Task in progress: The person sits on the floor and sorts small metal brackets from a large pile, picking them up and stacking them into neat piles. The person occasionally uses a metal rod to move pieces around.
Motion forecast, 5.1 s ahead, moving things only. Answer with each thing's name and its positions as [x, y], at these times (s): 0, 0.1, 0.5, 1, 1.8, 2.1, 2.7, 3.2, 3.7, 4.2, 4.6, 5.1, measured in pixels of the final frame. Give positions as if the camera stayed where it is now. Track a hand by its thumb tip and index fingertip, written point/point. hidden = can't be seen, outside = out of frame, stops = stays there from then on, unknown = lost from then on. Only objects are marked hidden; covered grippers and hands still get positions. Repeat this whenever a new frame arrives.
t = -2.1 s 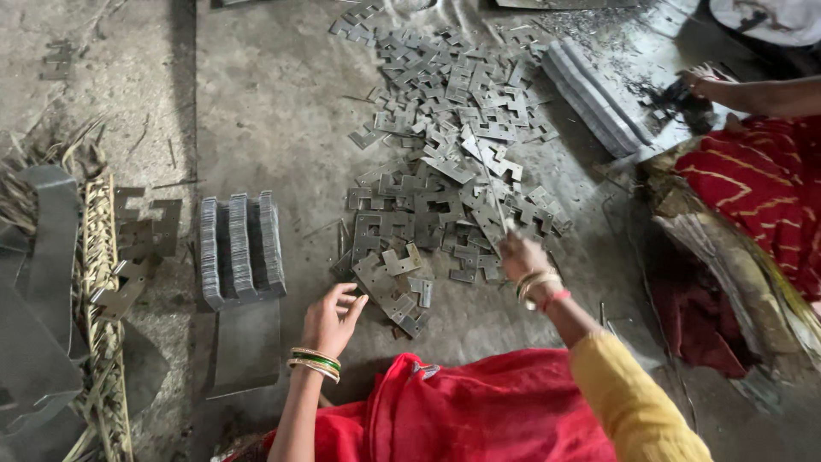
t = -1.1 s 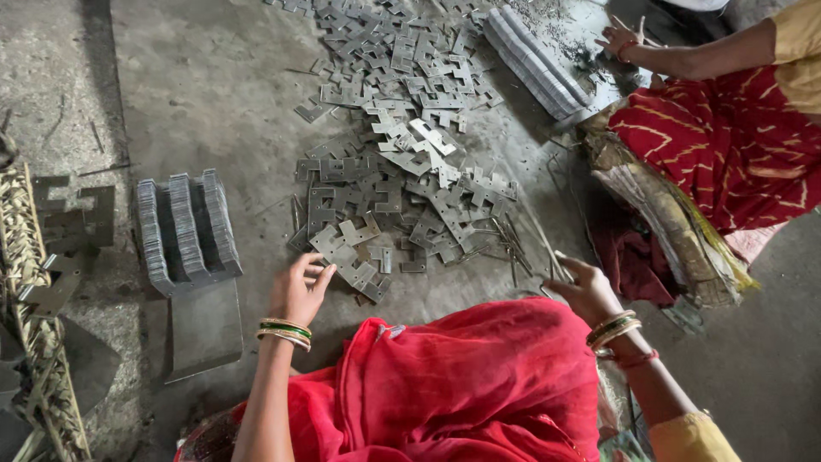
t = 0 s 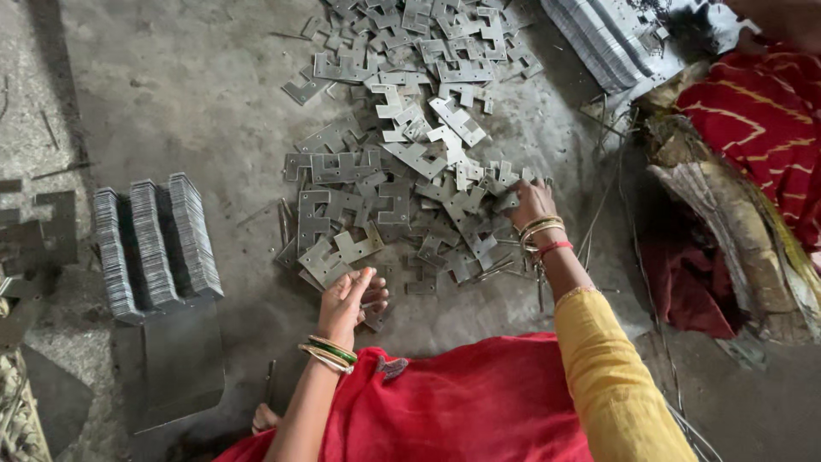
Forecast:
handful of E-shaped metal plates: hidden hidden hidden hidden [352, 282] [332, 278] [371, 279] [357, 287] [350, 283] [324, 286] [325, 289] [331, 289]
E-shaped metal plate: [516, 184] [511, 183] [504, 180] [411, 158] hidden hidden hidden hidden hidden hidden hidden hidden
left hand: [367, 273]/[372, 278] [369, 276]/[374, 279] [370, 277]/[375, 280] [361, 272]/[367, 276] [322, 269]/[346, 266] [331, 269]/[333, 264] [356, 267]/[363, 264] [358, 280]/[361, 270] [349, 279]/[348, 264] [322, 280]/[315, 264] [339, 289]/[311, 262] [287, 267]/[332, 258]
right hand: [505, 214]/[513, 187] [505, 215]/[513, 183] [511, 201]/[525, 184] [423, 172]/[417, 146] [409, 235]/[412, 218] [414, 219]/[421, 216] [414, 290]/[410, 279] [385, 315]/[376, 300] [385, 326]/[381, 299] [405, 258]/[388, 238] [402, 257]/[391, 234] [422, 216]/[430, 211]

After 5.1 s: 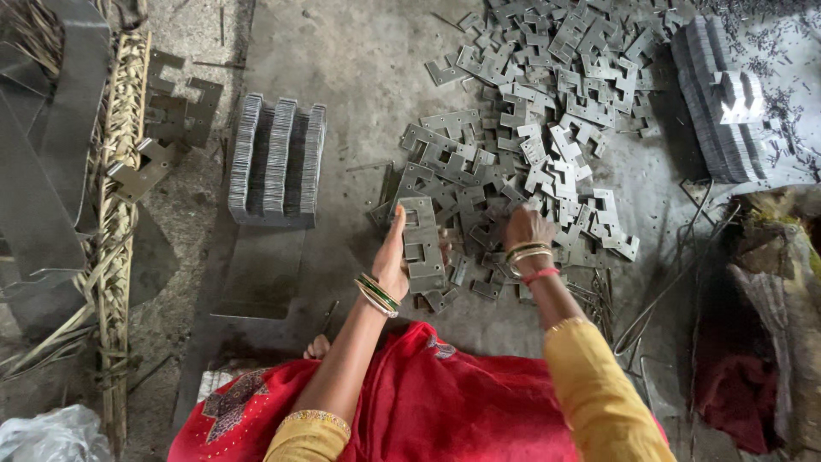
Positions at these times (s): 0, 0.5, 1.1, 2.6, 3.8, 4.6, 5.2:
handful of E-shaped metal plates: [421, 244] [418, 240] [415, 243] [407, 243] [384, 247] [387, 239] [381, 233]
E-shaped metal plate: hidden hidden hidden [428, 157] [408, 175] hidden hidden
left hand: [395, 208]/[429, 217] [381, 207]/[426, 212] [397, 213]/[408, 205] [372, 207]/[407, 207] [340, 208]/[375, 216] [337, 206]/[386, 204] [332, 218]/[361, 206]
right hand: [509, 214]/[517, 213] [482, 210]/[515, 205] [491, 206]/[495, 196] [472, 217]/[484, 207] [428, 183]/[429, 167] [446, 176]/[442, 159] [428, 187]/[433, 171]

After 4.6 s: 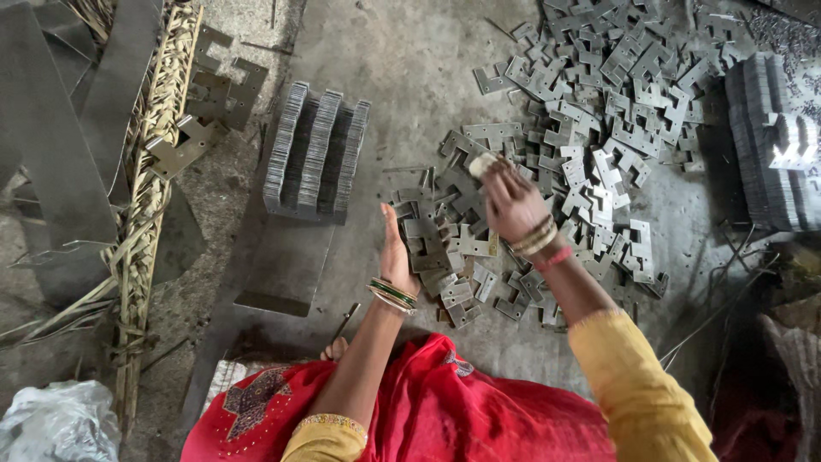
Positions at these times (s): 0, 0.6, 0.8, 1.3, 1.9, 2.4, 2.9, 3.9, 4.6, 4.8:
E-shaped metal plate: [459, 154] [460, 162] [421, 218] hidden hidden hidden hidden hidden hidden hidden
E-shaped metal plate: hidden hidden hidden [464, 148] [458, 157] [457, 156] [478, 138] [437, 245] hidden hidden
left hand: [378, 204]/[425, 207] [372, 216]/[396, 205] [380, 211]/[397, 208] [384, 213]/[436, 218] [388, 211]/[437, 219] [388, 211]/[434, 218] [390, 210]/[434, 217] [417, 216]/[427, 216] [413, 208]/[448, 217] [414, 208]/[450, 221]
right hand: [489, 186]/[487, 168] [464, 194]/[471, 178] [478, 201]/[474, 189] [474, 163]/[482, 139] [471, 176]/[472, 139] [469, 175]/[471, 135] [473, 151]/[484, 116] [499, 195]/[496, 204] [525, 207]/[531, 173] [521, 221]/[518, 196]

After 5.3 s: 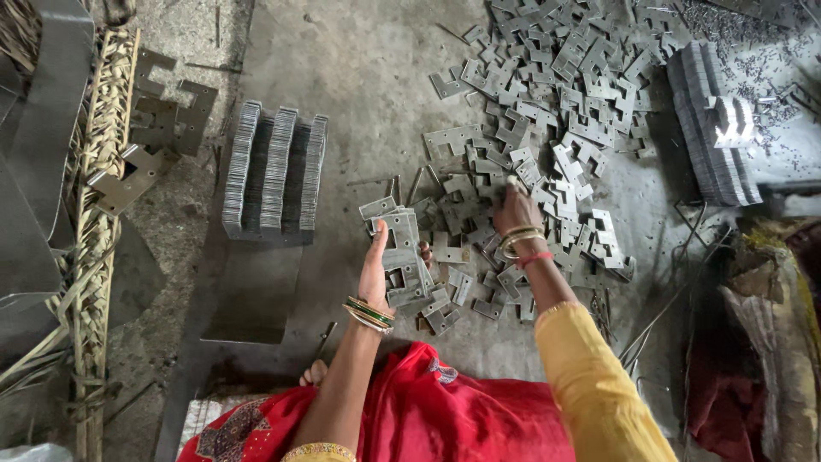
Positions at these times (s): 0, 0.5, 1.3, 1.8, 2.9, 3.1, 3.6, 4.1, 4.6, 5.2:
E-shaped metal plate: hidden [464, 189] [452, 190] [435, 229] [402, 262] hidden hidden hidden hidden hidden
E-shaped metal plate: hidden hidden hidden hidden [488, 229] [440, 236] [396, 256] hidden hidden hidden
left hand: [377, 222]/[412, 231] [376, 221]/[411, 235] [381, 223]/[401, 219] [400, 226]/[407, 222] [360, 217]/[410, 227] [351, 222]/[394, 220] [353, 219]/[404, 226] [356, 221]/[397, 218] [354, 220]/[404, 224] [358, 222]/[406, 228]
right hand: [493, 201]/[503, 184] [464, 222]/[469, 210] [459, 188]/[464, 175] [453, 226]/[446, 205] [495, 233]/[492, 215] [460, 227]/[458, 207] [452, 230]/[438, 200] [473, 212]/[473, 190] [478, 231]/[473, 213] [466, 213]/[451, 202]

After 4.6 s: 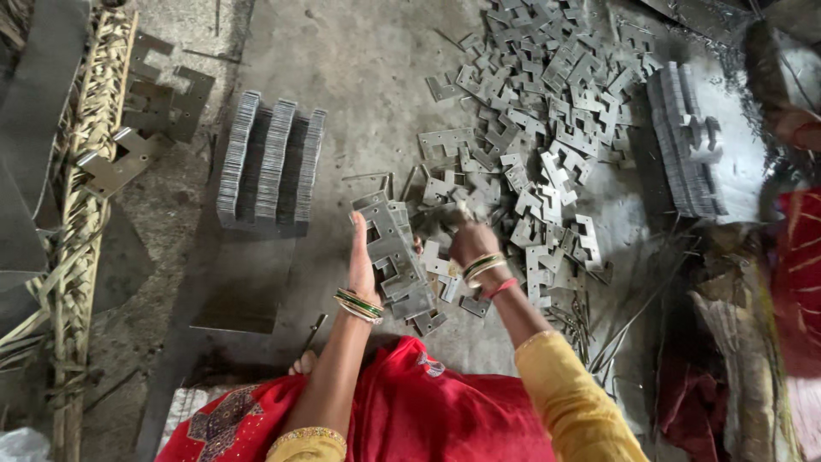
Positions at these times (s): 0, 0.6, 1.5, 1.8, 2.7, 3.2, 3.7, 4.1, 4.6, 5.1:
E-shaped metal plate: hidden [438, 197] [460, 200] [462, 208] hidden hidden hidden hidden hidden hidden
E-shaped metal plate: hidden hidden hidden hidden [465, 188] [464, 186] [454, 201] [429, 219] [419, 227] [417, 247]
left hand: [352, 213]/[402, 219] [355, 215]/[403, 224] [374, 221]/[399, 221] [369, 222]/[395, 224] [365, 218]/[401, 229] [366, 222]/[401, 226] [380, 224]/[401, 230] [391, 228]/[398, 220] [386, 225]/[395, 214] [373, 219]/[407, 220]
right hand: [470, 230]/[466, 212] [461, 211]/[446, 200] [454, 204]/[465, 195] [463, 191]/[471, 178] [472, 203]/[474, 175] [482, 194]/[480, 182] [476, 200]/[477, 193] [449, 221]/[440, 209] [428, 238]/[424, 223] [435, 231]/[423, 232]

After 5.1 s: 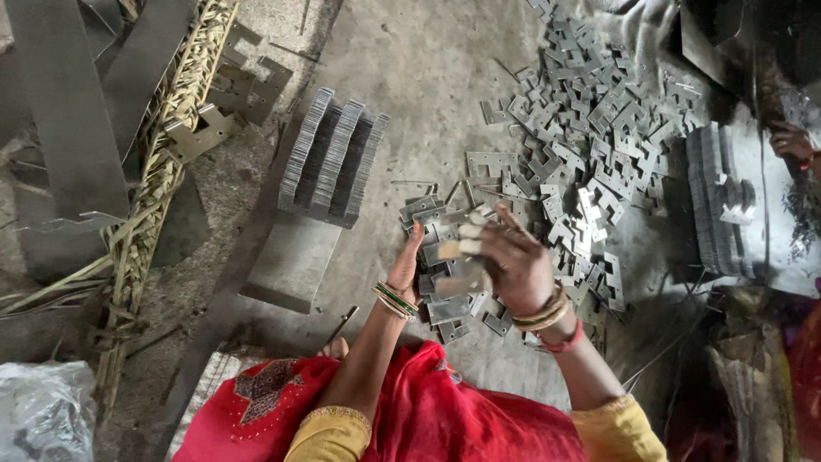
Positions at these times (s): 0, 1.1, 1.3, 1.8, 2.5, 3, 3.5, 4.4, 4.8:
handful of E-shaped metal plates: [444, 267] [426, 263] [431, 264] [425, 246] [333, 269] [313, 238] [320, 228] hidden hidden
E-shaped metal plate: [457, 257] [425, 257] hidden hidden hidden hidden hidden hidden hidden
left hand: [416, 224]/[446, 230] [404, 229]/[440, 237] [413, 231]/[435, 234] [443, 253]/[438, 222] [315, 302]/[324, 251] [280, 252]/[266, 183] [294, 242]/[283, 173] [426, 263]/[410, 234] [419, 291]/[409, 264]
right hand: [481, 243]/[469, 242] [484, 239]/[499, 220] [484, 229]/[499, 220] [461, 256]/[476, 234] [334, 297]/[345, 250] [336, 269]/[359, 232] [308, 240]/[376, 202] [469, 266]/[475, 252] [450, 279]/[474, 262]

